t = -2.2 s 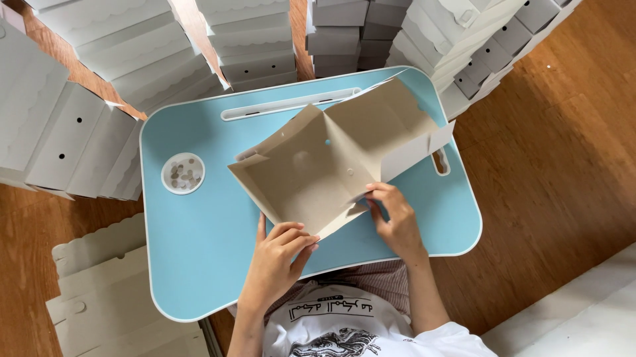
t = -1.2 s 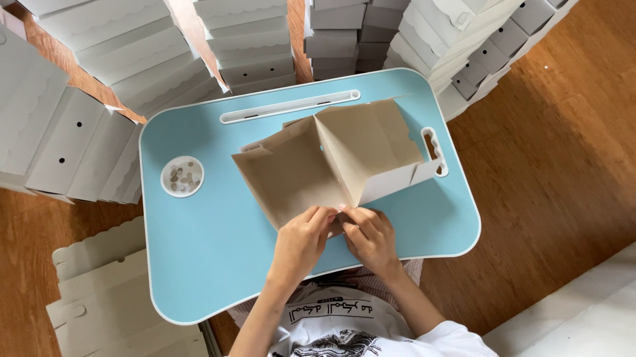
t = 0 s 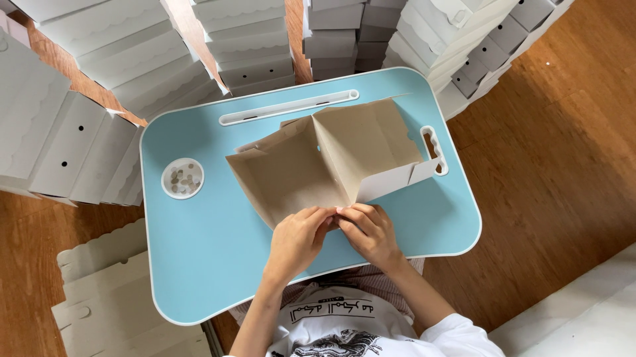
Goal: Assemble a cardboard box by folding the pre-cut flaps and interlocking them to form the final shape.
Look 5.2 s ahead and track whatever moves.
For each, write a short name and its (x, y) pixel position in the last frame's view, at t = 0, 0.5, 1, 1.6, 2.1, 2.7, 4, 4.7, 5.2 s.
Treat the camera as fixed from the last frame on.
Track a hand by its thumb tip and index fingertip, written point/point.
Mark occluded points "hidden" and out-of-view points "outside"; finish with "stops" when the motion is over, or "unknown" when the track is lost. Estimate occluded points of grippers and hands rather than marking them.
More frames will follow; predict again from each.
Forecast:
white and brown hinged cardboard box: (331, 163) (331, 162) (328, 161) (328, 162) (329, 166) (335, 167) (314, 184) (309, 189) (291, 197)
left hand: (327, 221)/(334, 218) (326, 218)/(331, 216) (324, 221)/(332, 218) (326, 221)/(335, 221) (333, 219)/(337, 216) (335, 216)/(344, 218) (343, 246)/(324, 206) (333, 229)/(335, 232) (354, 230)/(349, 220)
right hand: (337, 218)/(338, 221) (344, 219)/(340, 223) (337, 221)/(335, 224) (340, 228)/(339, 231) (343, 226)/(338, 236) (342, 226)/(340, 231) (392, 227)/(403, 191) (405, 202)/(399, 201) (373, 218)/(372, 220)

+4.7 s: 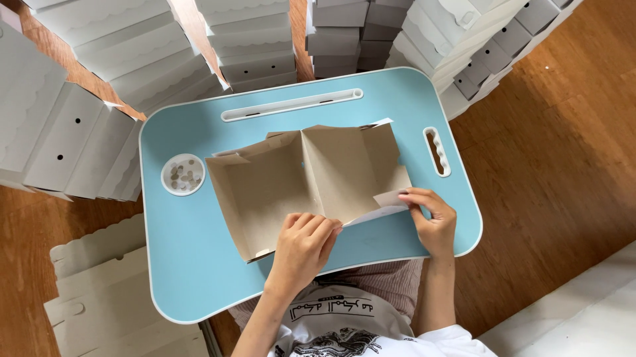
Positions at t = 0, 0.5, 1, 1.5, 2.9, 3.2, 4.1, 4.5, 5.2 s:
white and brown hinged cardboard box: (311, 186) (293, 194) (271, 204) (275, 198) (276, 192) (276, 190) (278, 190) (277, 190) (268, 194)
left hand: (335, 227)/(337, 230) (357, 228)/(352, 217) (358, 233)/(357, 209) (362, 278)/(366, 200) (354, 207)/(361, 194) (351, 206)/(360, 193) (352, 209)/(362, 199) (353, 212)/(366, 200) (351, 215)/(363, 201)
right hand: (406, 200)/(401, 200) (375, 216)/(374, 219) (355, 226)/(366, 227) (366, 210)/(368, 213) (377, 209)/(370, 211) (377, 207)/(366, 209) (376, 212)/(368, 216) (378, 214)/(368, 216) (374, 207)/(363, 211)

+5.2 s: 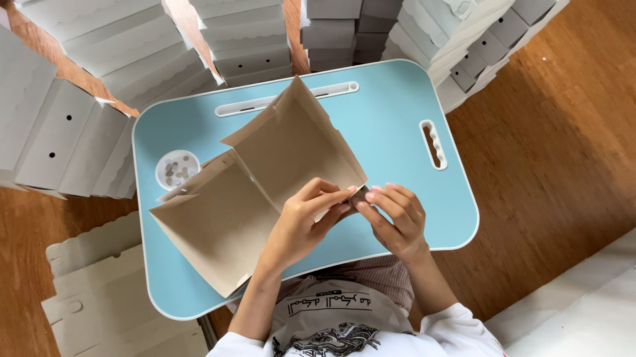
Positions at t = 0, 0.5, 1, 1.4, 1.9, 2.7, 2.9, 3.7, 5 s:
white and brown hinged cardboard box: (261, 188) (262, 204) (289, 197) (331, 203) (353, 170) (365, 166) (363, 172) (342, 167) (328, 159)
left hand: (345, 208)/(356, 194) (334, 238)/(355, 230) (290, 275)/(296, 289) (252, 211)/(252, 222) (260, 215)/(263, 198) (301, 226)/(301, 224) (309, 239)/(305, 245) (308, 258)/(320, 253) (316, 248)/(311, 248)
right hand: (368, 200)/(358, 204) (361, 228)/(377, 190) (387, 203)/(381, 166) (373, 276)/(359, 234) (331, 231)/(321, 210) (323, 235)/(323, 236) (328, 237)/(329, 244) (333, 260)/(331, 264) (313, 234)/(316, 222)

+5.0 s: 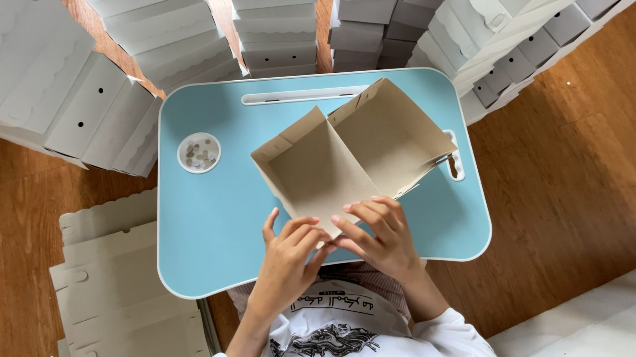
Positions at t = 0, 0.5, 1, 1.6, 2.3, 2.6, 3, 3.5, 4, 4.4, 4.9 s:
white and brown hinged cardboard box: (354, 159) (330, 151) (324, 149) (320, 141) (327, 149) (331, 146) (339, 143) (331, 145) stops
left hand: (333, 245)/(328, 245) (292, 221)/(288, 195) (329, 201)/(323, 203) (312, 192)/(314, 195) (343, 203)/(346, 201) (349, 196)/(357, 196) (351, 200)/(354, 198) (348, 207)/(353, 200) (349, 201)/(356, 193) (346, 199)/(356, 195) (358, 198)/(357, 190)
right hand: (330, 232)/(336, 219) (364, 220)/(369, 195) (359, 217)/(363, 209) (366, 216)/(361, 216) (374, 214)/(373, 221) (364, 210)/(366, 220) (367, 205)/(367, 214) (363, 202)/(364, 210) (362, 202)/(363, 210) (360, 200)/(363, 205) (365, 196)/(365, 199)

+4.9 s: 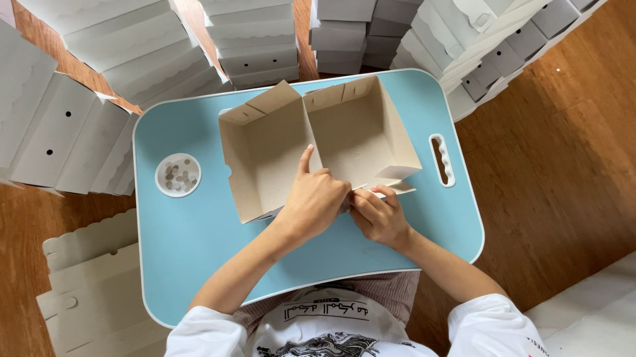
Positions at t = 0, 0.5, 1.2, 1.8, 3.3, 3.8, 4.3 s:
white and brown hinged cardboard box: (314, 147) (317, 147) (310, 147) (328, 141) (290, 146) (277, 157) (290, 152)
left hand: (342, 205)/(340, 196) (335, 193)/(334, 205) (335, 200)/(334, 204) (327, 195)/(335, 191) (327, 191)/(322, 189) (355, 183)/(349, 178) (365, 173)/(375, 171)
right hand: (348, 202)/(350, 205) (346, 204)/(346, 207) (345, 199)/(346, 207) (348, 208)/(349, 215) (369, 181)/(370, 181) (359, 184)/(364, 190) (377, 178)/(382, 187)

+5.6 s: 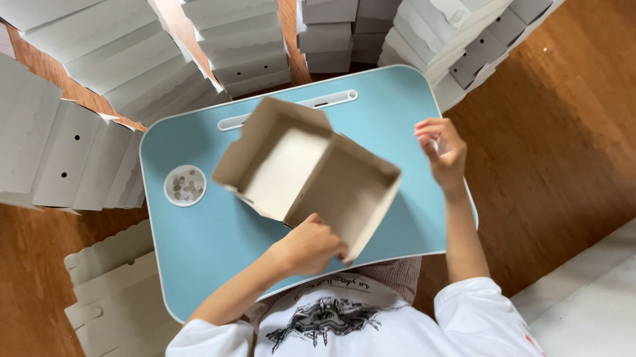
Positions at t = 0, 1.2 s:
left hand: (329, 252)/(335, 261) (236, 130)/(235, 98)
right hand: (421, 136)/(416, 134) (362, 106)/(350, 75)

